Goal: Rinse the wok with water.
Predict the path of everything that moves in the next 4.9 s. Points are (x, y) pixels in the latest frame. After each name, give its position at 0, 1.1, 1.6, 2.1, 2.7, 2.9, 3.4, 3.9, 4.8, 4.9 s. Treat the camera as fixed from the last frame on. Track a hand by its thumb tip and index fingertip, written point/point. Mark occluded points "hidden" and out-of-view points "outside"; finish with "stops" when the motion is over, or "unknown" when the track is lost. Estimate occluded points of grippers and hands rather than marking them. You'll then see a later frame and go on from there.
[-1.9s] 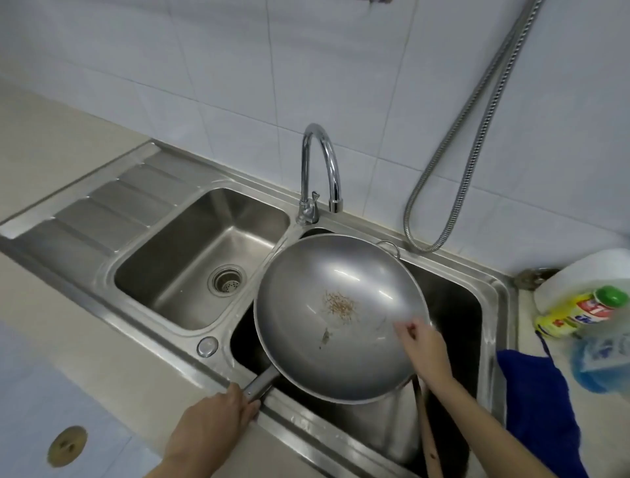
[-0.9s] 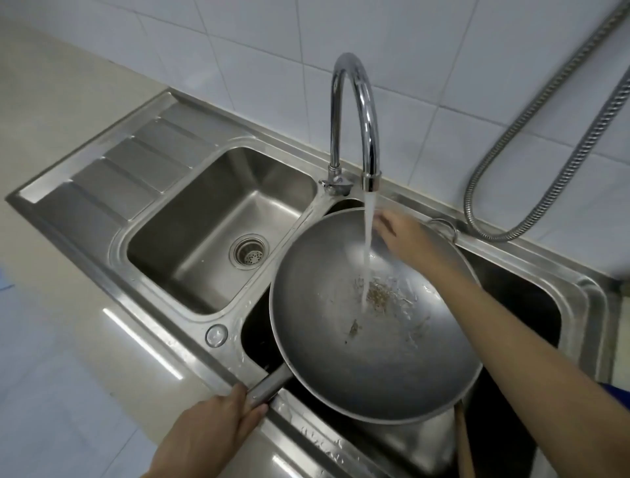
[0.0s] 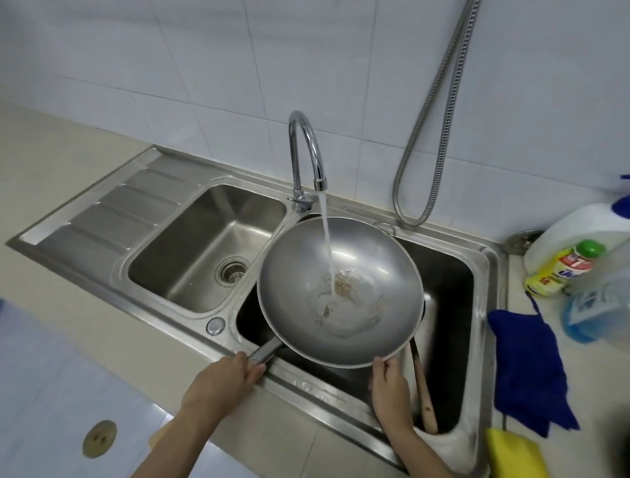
steel wok with wooden handle: (341, 292) (341, 291) (341, 290) (339, 290) (339, 285) (339, 282) (339, 285) (336, 290) (319, 268) (319, 268)
chrome faucet lever: (298, 202) (298, 202) (298, 202) (298, 202) (297, 198) (299, 193) (306, 188) stops
left hand: (264, 361)/(243, 371) (263, 361)/(243, 372) (263, 361)/(243, 370) (264, 360)/(244, 369) (265, 357)/(249, 357) (256, 351)/(247, 353) (265, 358)/(244, 366) (260, 368)/(245, 376) (257, 372)/(238, 386) (257, 373)/(238, 387)
right hand: (378, 358)/(373, 372) (377, 358)/(373, 372) (377, 358)/(373, 372) (384, 313)/(387, 329) (290, 202)/(310, 204) (290, 190)/(309, 200) (357, 273)/(363, 282) (367, 359)/(355, 374) (319, 350)/(320, 357) (318, 348)/(318, 354)

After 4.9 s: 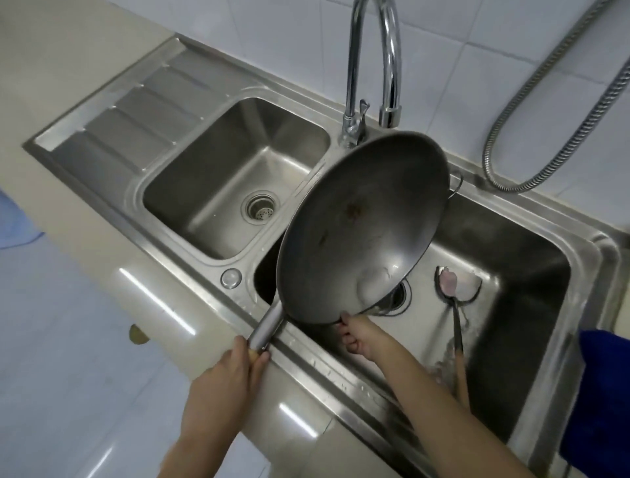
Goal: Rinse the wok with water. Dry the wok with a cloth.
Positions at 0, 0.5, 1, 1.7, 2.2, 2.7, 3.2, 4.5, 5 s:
steel wok with wooden handle: (361, 229) (361, 226) (354, 236) (383, 271) (384, 269) (384, 265) (381, 254) hidden hidden
dark blue cloth: (602, 402) (602, 402) (602, 402) (602, 402) (598, 377) (366, 321) (345, 313) hidden hidden
left hand: (269, 350)/(246, 361) (269, 354)/(244, 365) (259, 347)/(233, 353) (280, 347)/(264, 352) (280, 345)/(259, 353) (284, 340)/(267, 345) (293, 339)/(266, 325) unknown
right hand: (343, 315)/(343, 325) (339, 308)/(339, 315) (349, 330)/(349, 334) (462, 354)/(467, 373) (580, 392)/(621, 379) (365, 329)/(362, 296) (327, 321)/(327, 287) unknown

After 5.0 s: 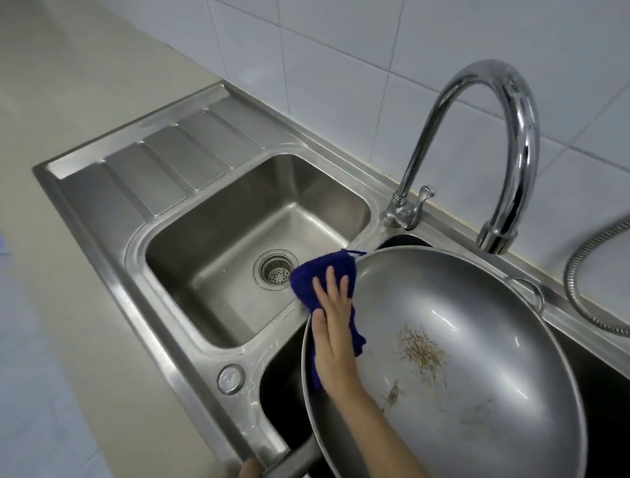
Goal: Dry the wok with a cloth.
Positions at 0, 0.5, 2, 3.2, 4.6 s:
dark blue cloth: hidden (381, 379) (355, 422) (470, 327) (450, 386)

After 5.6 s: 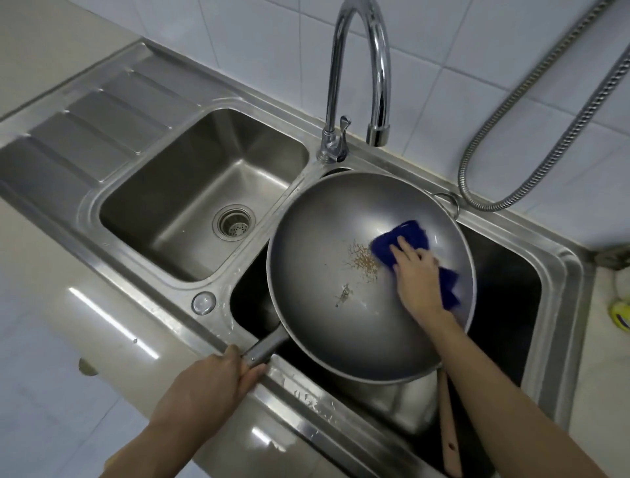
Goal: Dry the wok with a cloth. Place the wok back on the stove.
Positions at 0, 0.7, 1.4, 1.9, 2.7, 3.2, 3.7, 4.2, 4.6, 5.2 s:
steel wok with wooden handle: (371, 276) (377, 293) (393, 321) outside hidden hidden hidden hidden hidden hidden
dark blue cloth: (413, 260) (503, 380) (629, 438) stops
left hand: (266, 362)/(242, 364) (262, 362)/(236, 369) (259, 388)/(237, 394) outside unknown
right hand: (399, 272)/(393, 250) (511, 373)/(497, 352) (505, 408)/(553, 393) outside unknown

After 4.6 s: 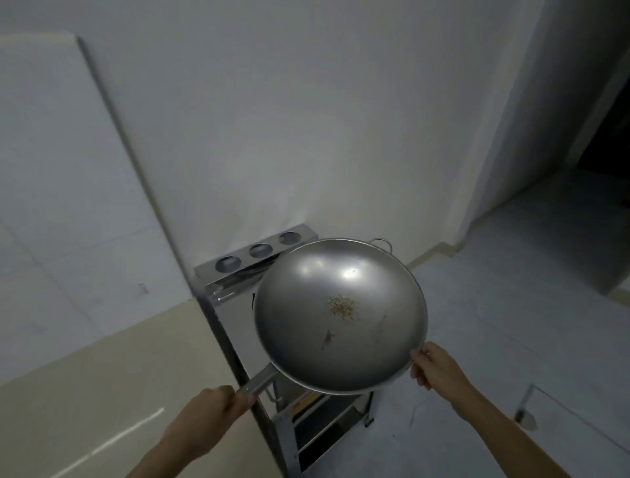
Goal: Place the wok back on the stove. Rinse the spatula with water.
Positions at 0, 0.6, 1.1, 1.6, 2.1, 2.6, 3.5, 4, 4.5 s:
steel wok with wooden handle: (341, 315) (305, 274) (302, 271) (315, 261) (314, 261) (314, 261) hidden hidden hidden
left hand: (253, 390)/(231, 413) (280, 354)/(276, 374) (313, 340)/(321, 358) (357, 320)/(361, 335) (355, 326)/(364, 342) (280, 348)/(287, 360) unknown
right hand: (414, 352)/(416, 367) (355, 280)/(362, 287) (341, 272)/(346, 277) (345, 261)/(349, 273) (347, 253)/(354, 266) (295, 271)/(299, 275) unknown

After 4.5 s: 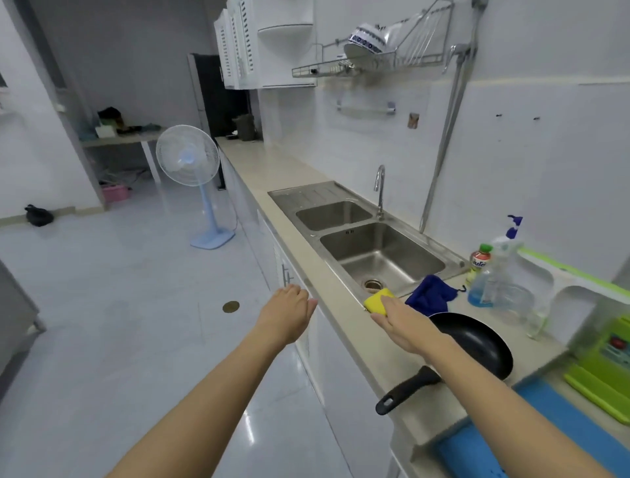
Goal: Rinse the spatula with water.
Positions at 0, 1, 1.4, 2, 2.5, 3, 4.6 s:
metal spatula with wooden handle: hidden (389, 288) (389, 288) (389, 288) (378, 280) (360, 239) (340, 218)
left hand: (310, 294)/(303, 305) (353, 271)/(347, 276) (356, 273)/(351, 276) (379, 289)/(372, 292) (366, 274)/(363, 278) (342, 230)/(339, 231) (326, 211)/(326, 213)
right hand: (373, 312)/(382, 311) (373, 282)/(392, 283) (377, 286)/(393, 288) (383, 293)/(402, 290) (381, 295)/(401, 291) (379, 255)/(392, 253) (384, 214)/(389, 224)

